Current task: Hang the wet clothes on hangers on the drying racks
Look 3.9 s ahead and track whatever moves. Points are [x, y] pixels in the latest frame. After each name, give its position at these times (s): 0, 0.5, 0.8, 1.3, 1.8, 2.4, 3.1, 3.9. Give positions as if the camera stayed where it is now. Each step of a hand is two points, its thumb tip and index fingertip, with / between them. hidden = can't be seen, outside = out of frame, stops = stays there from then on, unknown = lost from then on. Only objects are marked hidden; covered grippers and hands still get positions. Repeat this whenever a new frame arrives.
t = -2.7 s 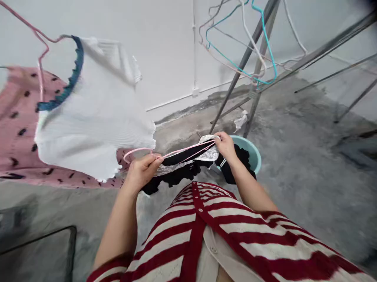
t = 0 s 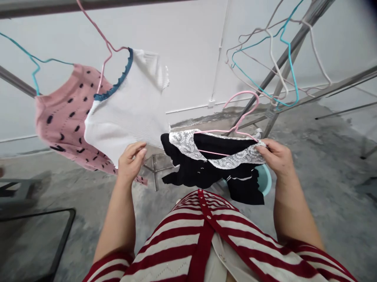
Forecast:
black top with white lace collar: [212, 164] [214, 166] [215, 168] [207, 170] [206, 169] [209, 173] [221, 170] [191, 113]
pink hanger: [227, 137] [238, 139] [231, 140] [201, 145] [194, 146] [218, 149] [242, 122] [185, 44]
left hand: [146, 150]/[147, 144] [162, 146]/[163, 145] [159, 144]/[162, 140] [187, 147]/[188, 148] [180, 150]/[182, 149] [169, 150]/[174, 143] [159, 150]/[159, 148] [134, 176]/[137, 174]
right hand: [256, 147]/[255, 146] [265, 152]/[263, 150] [261, 152]/[259, 150] [241, 158]/[240, 145] [255, 148]/[249, 142] [244, 151]/[238, 152] [266, 131]/[261, 130] [190, 52]/[193, 61]

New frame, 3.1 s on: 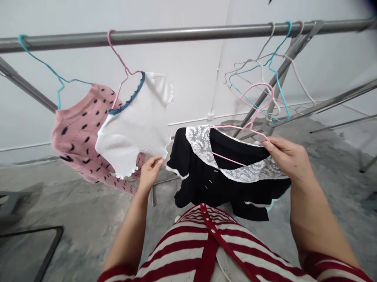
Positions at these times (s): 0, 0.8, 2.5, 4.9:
black top with white lace collar: [224, 180] [197, 126] [179, 121] [179, 121]
pink hanger: [242, 135] [191, 69] [180, 75] [180, 75]
black shirt with white-striped collar: hidden [239, 195] [239, 195] [251, 181]
left hand: [163, 161]/[163, 159] [138, 186]/[140, 184] [156, 146]/[157, 145] [187, 201]/[187, 203]
right hand: [264, 143]/[259, 142] [195, 77]/[197, 83] [214, 139]/[215, 145] [245, 176]/[246, 180]

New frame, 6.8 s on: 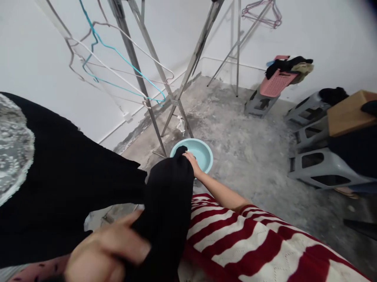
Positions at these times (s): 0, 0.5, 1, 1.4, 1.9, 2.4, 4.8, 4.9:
black shirt with white-striped collar: [165, 208] [101, 258] [134, 207] [142, 204] [136, 207] [134, 216] [129, 253] [128, 248]
white hanger: [109, 67] [109, 67] [109, 67] [109, 67] [109, 67] [109, 67] [99, 63] [93, 54]
right hand: [182, 163]/[181, 155] [145, 202]/[142, 203] [161, 178]/[158, 173] [132, 200]/[126, 178] [146, 180]/[149, 177] [158, 176]/[159, 174] [107, 75]/[106, 73] [109, 77]/[107, 76]

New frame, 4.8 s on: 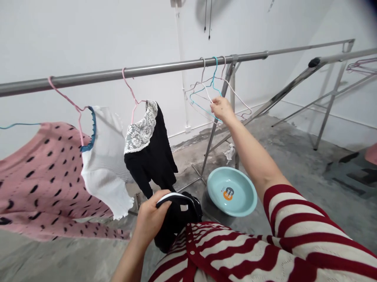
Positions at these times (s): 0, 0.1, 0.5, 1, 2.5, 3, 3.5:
black shirt with white-striped collar: [177, 218] [178, 214] [181, 197] [182, 182] [173, 201] [162, 213] [165, 196]
white hanger: [204, 94] [205, 89] [218, 159] [216, 191] [218, 174] [192, 186] [158, 172]
left hand: [168, 199]/[172, 195] [169, 193]/[173, 189] [174, 168]/[177, 163] [178, 156]/[177, 155] [178, 177]/[170, 181] [140, 203]/[134, 202] [121, 199]/[117, 194]
right hand: [210, 102]/[210, 101] [211, 103]/[210, 103] [226, 158]/[225, 152] [223, 186]/[220, 182] [203, 193]/[205, 193] [196, 180]/[194, 179] [200, 184]/[198, 182]

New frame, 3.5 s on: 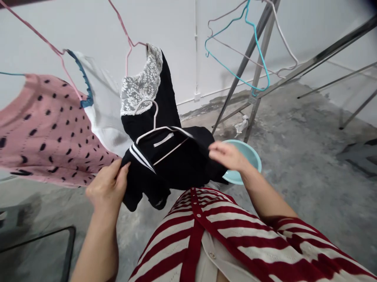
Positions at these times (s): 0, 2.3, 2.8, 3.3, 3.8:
black shirt with white-striped collar: [171, 163] [202, 105] [205, 97] [205, 98] [202, 103]
white hanger: [162, 139] [206, 27] [207, 31] [206, 28] [206, 28]
left hand: [126, 163]/[121, 158] [169, 186]/[170, 183] [177, 185]/[178, 182] [194, 183]/[194, 181] [198, 190]/[196, 191]
right hand: [209, 155]/[206, 153] [225, 57]/[230, 66] [216, 79]/[220, 76] [222, 128]/[227, 116] [244, 186]/[245, 184]

